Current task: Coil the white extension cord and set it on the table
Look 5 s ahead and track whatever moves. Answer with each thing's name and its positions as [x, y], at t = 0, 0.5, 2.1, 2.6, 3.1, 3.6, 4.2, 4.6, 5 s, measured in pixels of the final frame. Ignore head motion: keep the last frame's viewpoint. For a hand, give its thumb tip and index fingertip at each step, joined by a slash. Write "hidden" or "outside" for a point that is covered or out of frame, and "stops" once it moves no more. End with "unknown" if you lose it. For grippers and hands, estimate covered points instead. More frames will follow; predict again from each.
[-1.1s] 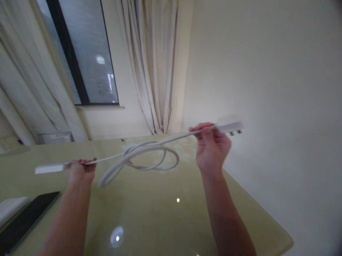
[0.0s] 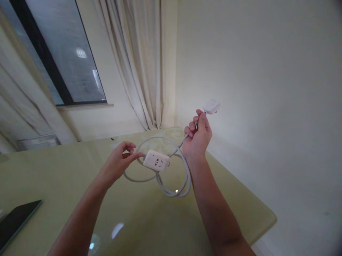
white extension cord with socket block: [166, 164] [161, 168] [135, 162] [146, 167] [166, 162] [182, 180] [165, 177] [157, 163] [154, 155]
left hand: [145, 154]/[137, 150] [141, 163]/[137, 164] [82, 151]/[72, 154] [110, 150]/[112, 147] [155, 196]/[150, 197] [169, 255]/[171, 230] [130, 168]/[129, 153] [116, 140]/[115, 140] [76, 150]/[72, 156]
right hand: [204, 111]/[198, 112] [200, 112]/[195, 112] [258, 109]/[247, 114] [234, 111]/[222, 113] [236, 109]/[220, 111] [255, 112]/[238, 111] [215, 103]/[204, 108] [205, 101]/[191, 117] [224, 101]/[205, 119]

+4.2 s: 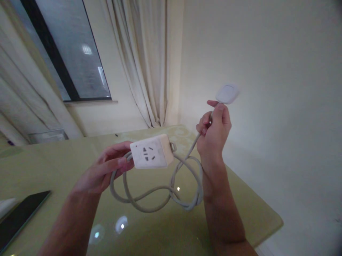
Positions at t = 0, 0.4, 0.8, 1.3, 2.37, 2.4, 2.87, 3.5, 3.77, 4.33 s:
white extension cord with socket block: [168, 174] [160, 160] [157, 152] [166, 166] [160, 177] [159, 176] [149, 160] [135, 149] [136, 145] [123, 152]
left hand: [133, 164]/[132, 150] [120, 136]/[119, 136] [81, 144]/[78, 150] [147, 144]/[149, 152] [157, 167]/[149, 159] [157, 166]/[150, 160] [149, 152]/[155, 147] [130, 145]/[134, 143] [126, 140]/[128, 138] [106, 129]/[114, 133]
right hand: [222, 100]/[210, 105] [212, 97]/[196, 114] [233, 98]/[211, 117] [206, 102]/[188, 117] [219, 103]/[199, 116] [218, 103]/[199, 116] [170, 116]/[177, 122] [149, 135]/[166, 125] [151, 133]/[166, 125] [145, 139]/[152, 133]

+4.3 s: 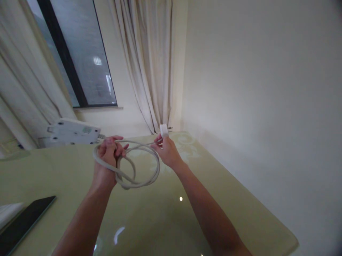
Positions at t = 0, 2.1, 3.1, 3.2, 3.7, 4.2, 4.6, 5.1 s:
white extension cord with socket block: [128, 158] hidden [133, 169] [134, 170] [132, 168] [123, 167] [101, 170] [101, 172]
left hand: [114, 135]/[121, 140] [101, 180]/[109, 172] [138, 176]/[128, 164] [138, 176]/[128, 164] [144, 181]/[134, 161] [129, 173]/[123, 164] [115, 173]/[111, 160] [145, 178]/[143, 185]

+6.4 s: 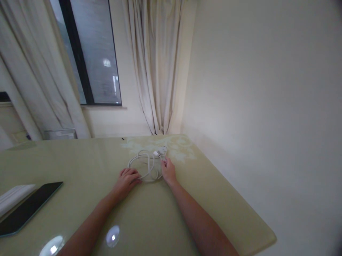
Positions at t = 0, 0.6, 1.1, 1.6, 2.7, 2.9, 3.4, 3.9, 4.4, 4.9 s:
white extension cord with socket block: [148, 162] [141, 164] [137, 162] [137, 163] [152, 170] [151, 169] [148, 166] [151, 162] [151, 154] [129, 150]
left hand: [139, 180]/[140, 181] [141, 178]/[143, 164] [129, 167]/[130, 165] [133, 167]/[133, 167] [140, 166]/[142, 161] [148, 166]/[145, 161] [131, 152]/[129, 153] [128, 160]/[128, 159] [148, 148]/[146, 156] [126, 138]/[128, 136]
right hand: [162, 160]/[162, 157] [154, 166]/[149, 160] [154, 167]/[153, 161] [142, 175]/[145, 167] [146, 171]/[151, 160] [145, 172]/[148, 165] [148, 174]/[154, 156] [164, 143]/[164, 140] [159, 136]/[157, 137] [131, 156]/[138, 158]

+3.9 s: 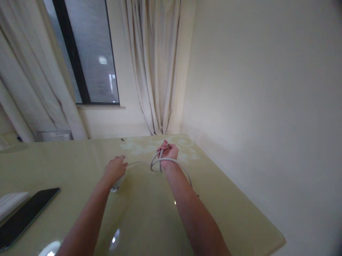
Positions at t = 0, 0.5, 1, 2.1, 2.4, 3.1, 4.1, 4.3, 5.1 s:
white extension cord with socket block: [154, 165] [154, 157] [130, 153] [125, 166] [134, 166] [105, 165] [122, 163] [137, 161] [152, 160]
left hand: [128, 162]/[129, 161] [150, 150]/[148, 158] [127, 140]/[130, 139] [128, 139]/[124, 139] [138, 140]/[138, 142] [99, 136]/[99, 136] [136, 140]/[148, 144] [153, 147]/[162, 151] [169, 159]/[168, 150]
right hand: [167, 144]/[167, 141] [161, 137]/[159, 138] [133, 159]/[140, 162] [141, 146]/[144, 161] [144, 145]/[147, 160] [129, 168]/[136, 157] [143, 167]/[136, 158] [152, 156]/[152, 144] [158, 141]/[161, 136]

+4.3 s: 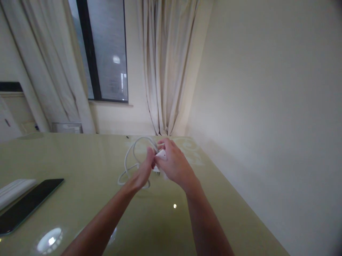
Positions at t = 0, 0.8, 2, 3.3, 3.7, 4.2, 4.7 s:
white extension cord with socket block: [140, 161] [155, 161] [156, 170] [170, 172] [169, 165] [166, 164] [172, 170]
left hand: [157, 149]/[166, 154] [172, 162]/[173, 153] [159, 151]/[157, 145] [154, 153]/[154, 157] [182, 182]/[175, 180] [131, 155]/[134, 157] [151, 168]/[153, 169]
right hand: [155, 157]/[157, 145] [163, 142]/[166, 137] [159, 141]/[159, 136] [191, 130]/[190, 128] [200, 131]/[199, 127] [227, 131]/[218, 129] [223, 131]/[210, 128]

